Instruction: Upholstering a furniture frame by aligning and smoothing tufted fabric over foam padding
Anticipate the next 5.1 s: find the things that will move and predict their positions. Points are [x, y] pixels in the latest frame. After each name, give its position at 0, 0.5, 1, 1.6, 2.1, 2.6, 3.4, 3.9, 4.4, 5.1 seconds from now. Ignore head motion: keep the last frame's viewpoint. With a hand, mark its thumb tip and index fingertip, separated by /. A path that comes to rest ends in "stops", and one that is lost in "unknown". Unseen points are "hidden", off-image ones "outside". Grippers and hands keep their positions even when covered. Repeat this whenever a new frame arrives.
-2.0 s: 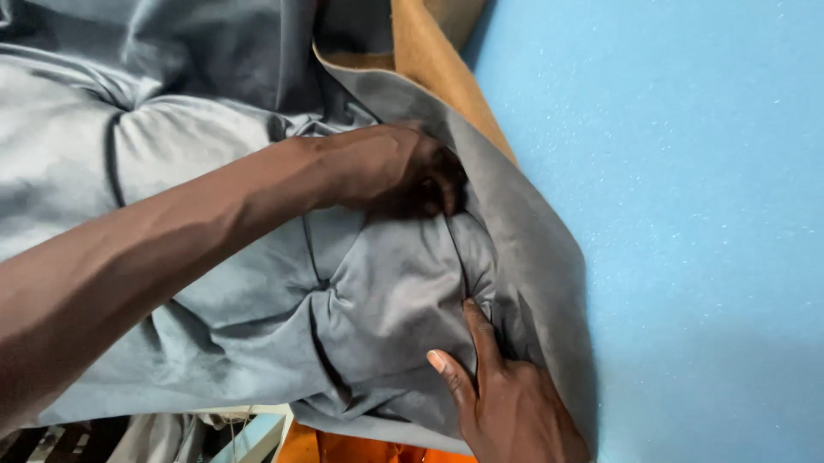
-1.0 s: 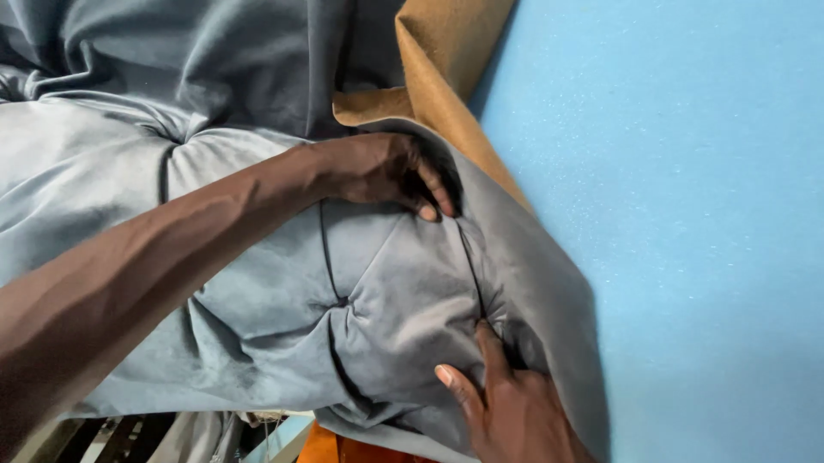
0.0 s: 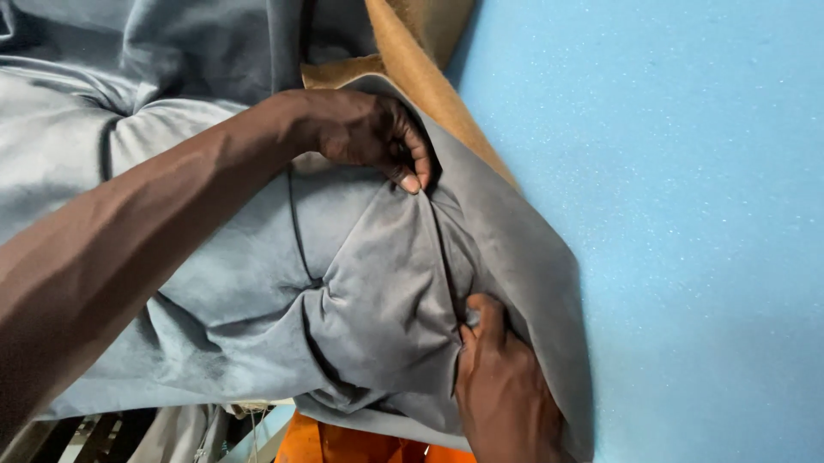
gray tufted upholstery fabric: [309, 231] [309, 228] [316, 230] [313, 234] [268, 201] [285, 186] [264, 186] [244, 144] [263, 189] [261, 194]
left hand: [414, 194]/[425, 192] [416, 192]/[430, 192] [443, 211]/[404, 189] [449, 211]/[422, 181] [489, 279]/[455, 183] [446, 136]/[448, 134] [478, 150]/[466, 151] [472, 169]/[454, 137] [447, 147]/[440, 114] [410, 293]/[358, 249]
right hand: [465, 332]/[475, 303] [489, 335]/[499, 336] [480, 339]/[482, 298] [467, 360]/[473, 304] [453, 357]/[474, 330] [458, 368]/[477, 384] [379, 352]/[389, 348] [484, 319]/[492, 265] [487, 332]/[494, 275] [416, 103]/[439, 89]

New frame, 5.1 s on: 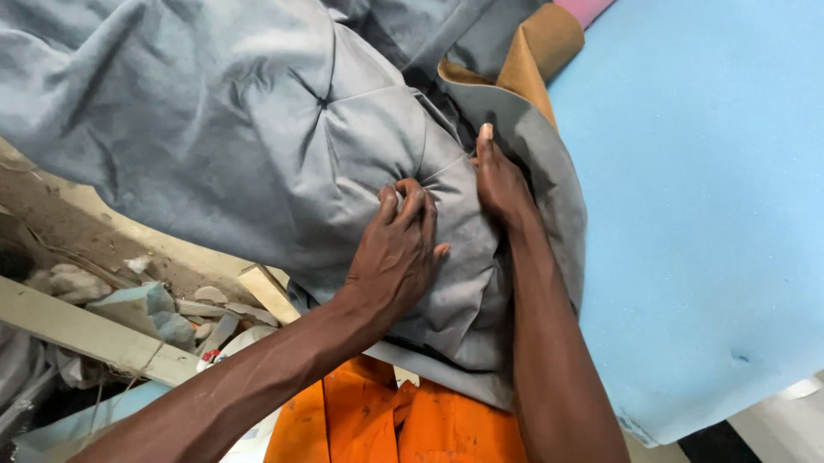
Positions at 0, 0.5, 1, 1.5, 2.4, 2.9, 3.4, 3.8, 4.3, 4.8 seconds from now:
gray tufted upholstery fabric: [354, 135] [348, 148] [379, 215] [361, 260] [355, 245] [372, 228] [382, 241] [391, 218] [388, 204] [369, 182]
left hand: [451, 233]/[427, 192] [408, 263]/[400, 229] [397, 290]/[374, 290] [364, 351]/[376, 370] [397, 345]/[398, 357] [447, 312]/[411, 287] [443, 314]/[442, 309] [466, 308]/[447, 296] [449, 286]/[441, 287] [473, 307]/[447, 290]
right hand: [483, 128]/[482, 134] [471, 187]/[480, 164] [424, 276]/[462, 191] [419, 283]/[460, 190] [429, 252]/[460, 183] [470, 179]/[484, 146] [486, 334]/[485, 315] [500, 303]/[503, 279] [498, 276]/[502, 241] [489, 261]/[494, 237]

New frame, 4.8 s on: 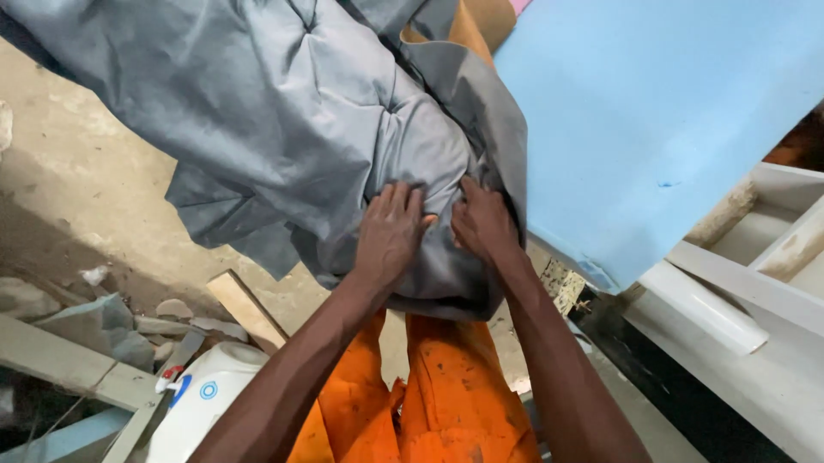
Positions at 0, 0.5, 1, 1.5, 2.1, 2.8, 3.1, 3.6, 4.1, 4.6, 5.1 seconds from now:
gray tufted upholstery fabric: [341, 116] [346, 117] [352, 125] [359, 128] [361, 135] [354, 128] [351, 124] [329, 85] [310, 80] [337, 104] [348, 135]
left hand: [443, 214]/[418, 206] [448, 200]/[437, 197] [420, 217]/[416, 215] [452, 206]/[441, 202] [420, 219]/[411, 220] [352, 248]/[339, 248] [346, 245]/[331, 246] [359, 204]/[342, 201] [401, 115]/[408, 103] [371, 222]/[332, 225] [383, 249]/[365, 253]
right hand: [456, 201]/[458, 182] [463, 190]/[461, 170] [460, 191]/[458, 171] [466, 185]/[458, 187] [477, 191]/[469, 176] [472, 187]/[486, 152] [440, 210]/[477, 154] [433, 214]/[475, 138] [419, 220]/[473, 155] [439, 179]/[471, 145] [391, 218]/[441, 128]

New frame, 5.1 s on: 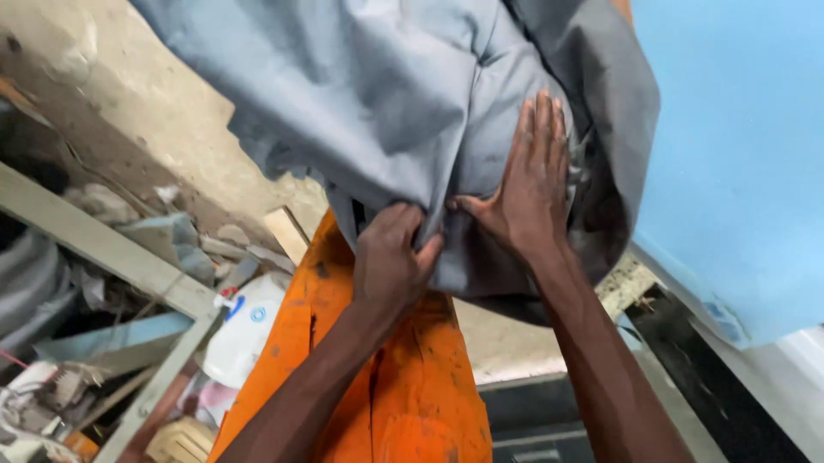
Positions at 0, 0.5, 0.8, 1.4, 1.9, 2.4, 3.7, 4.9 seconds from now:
gray tufted upholstery fabric: [412, 96] [406, 86] [400, 59] [397, 26] outside outside outside outside
left hand: [433, 235]/[412, 238] [400, 213]/[379, 219] [394, 143]/[349, 168] [346, 113]/[326, 112] [484, 95]/[488, 99] [496, 74]/[498, 84] [480, 78]/[483, 75] [454, 121]/[488, 57]
right hand: [447, 198]/[526, 99] [451, 201]/[518, 104] [455, 202]/[517, 108] [434, 226]/[441, 200] [433, 220]/[444, 201] [437, 218]/[433, 215] [404, 215]/[418, 201] [404, 204]/[422, 194]

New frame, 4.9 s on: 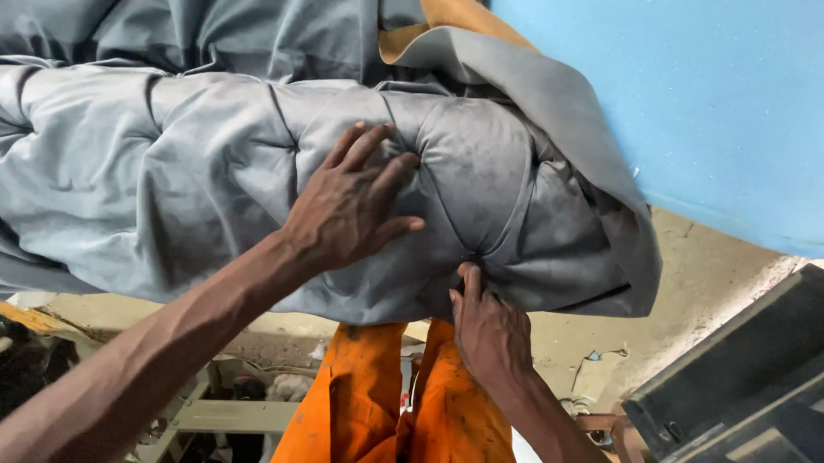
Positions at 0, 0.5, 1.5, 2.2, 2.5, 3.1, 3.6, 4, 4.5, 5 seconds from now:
gray tufted upholstery fabric: [296, 154] [317, 155] [355, 204] [380, 227] [393, 224] [402, 222] [398, 216] [396, 216] [407, 206] [403, 205]
left hand: [428, 227]/[416, 161] [465, 259]/[438, 151] [461, 225]/[437, 153] [459, 222]/[460, 173] [500, 262]/[496, 261] [491, 273]/[490, 270] [494, 255]/[492, 259] [492, 264]/[491, 272] [493, 258]/[507, 254] [489, 272]/[490, 251]
right hand: [453, 291]/[461, 273] [456, 284]/[466, 263] [618, 228]/[627, 231] [537, 192]/[518, 185] [529, 186]/[519, 193] [539, 163]/[550, 154] [546, 174]/[536, 148] [555, 176]/[526, 136] [559, 176]/[536, 119] [566, 182]/[547, 128]

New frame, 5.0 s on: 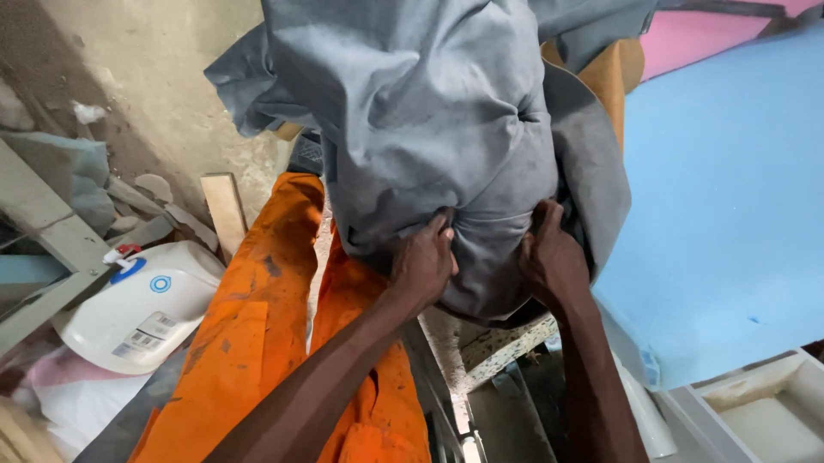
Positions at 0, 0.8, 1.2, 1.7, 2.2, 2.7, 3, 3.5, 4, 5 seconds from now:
gray tufted upholstery fabric: [438, 122] [422, 57] [419, 47] [408, 52] [427, 47] [436, 56] [427, 57] [432, 62] [440, 69] [442, 57]
left hand: [447, 228]/[446, 219] [370, 120]/[349, 143] [391, 125]/[375, 139] [333, 81]/[338, 96] [323, 124]/[331, 134] [306, 120]/[302, 155] [299, 121]/[296, 155] [307, 112]/[300, 146] [426, 116]/[433, 106] [438, 113]/[440, 102]
right hand: [522, 236]/[551, 199] [441, 120]/[417, 83] [430, 166]/[400, 136] [435, 169]/[394, 133] [440, 163]/[394, 131] [443, 177]/[405, 127] [457, 164]/[434, 130] [458, 154]/[430, 106] [461, 158]/[449, 119] [526, 107]/[525, 104]

